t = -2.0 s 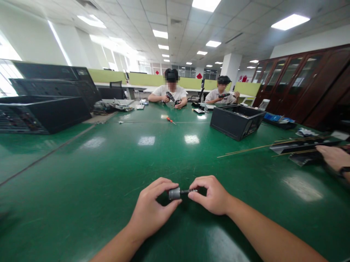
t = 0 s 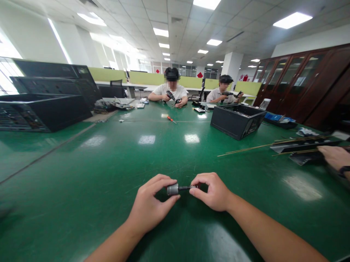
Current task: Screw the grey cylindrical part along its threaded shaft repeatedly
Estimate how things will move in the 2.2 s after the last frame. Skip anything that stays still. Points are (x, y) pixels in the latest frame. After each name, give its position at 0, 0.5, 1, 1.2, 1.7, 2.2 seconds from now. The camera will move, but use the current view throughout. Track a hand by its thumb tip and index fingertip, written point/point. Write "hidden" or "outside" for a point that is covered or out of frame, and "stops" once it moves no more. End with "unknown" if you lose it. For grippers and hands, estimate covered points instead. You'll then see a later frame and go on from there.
grey cylindrical part with shaft: (175, 189) (174, 189) (173, 189) (173, 189) (172, 187) (167, 182)

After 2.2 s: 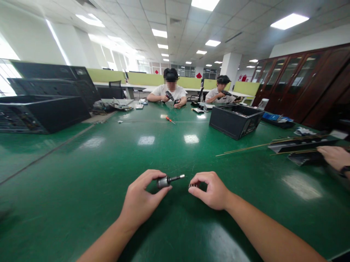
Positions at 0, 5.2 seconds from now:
left hand: (169, 185)/(166, 178) (142, 207)/(140, 193)
right hand: (189, 189)/(191, 191) (184, 179)/(182, 170)

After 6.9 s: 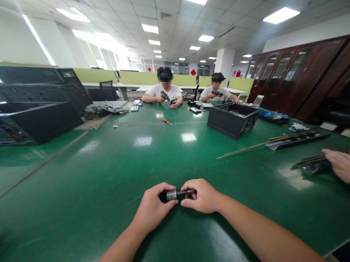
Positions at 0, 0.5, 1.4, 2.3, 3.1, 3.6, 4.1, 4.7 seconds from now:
right hand: (183, 206)/(182, 197) (183, 205)/(183, 197) (182, 197)/(185, 198) (181, 199)/(183, 199) (180, 204)/(183, 198) (183, 203)/(184, 198) (181, 199)/(183, 198) (184, 198)/(184, 196)

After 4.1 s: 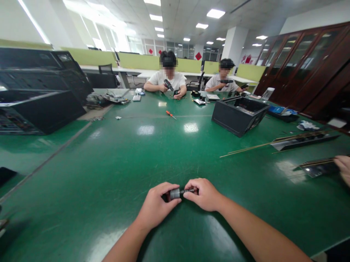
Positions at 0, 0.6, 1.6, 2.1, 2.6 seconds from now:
right hand: (185, 196)/(186, 195) (187, 194)/(187, 193) (190, 196)/(190, 193) (192, 194)/(191, 192) (193, 193)/(193, 191)

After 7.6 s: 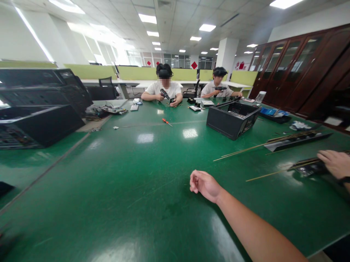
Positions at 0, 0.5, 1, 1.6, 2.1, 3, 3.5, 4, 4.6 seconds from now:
small metal coil spring: hidden hidden hidden (177, 189) (184, 193) stops
right hand: (194, 171)/(192, 180) (194, 171)/(192, 180) (192, 172)/(189, 182) (184, 199)/(180, 178) (182, 200)/(179, 194) (181, 196)/(179, 194) stops

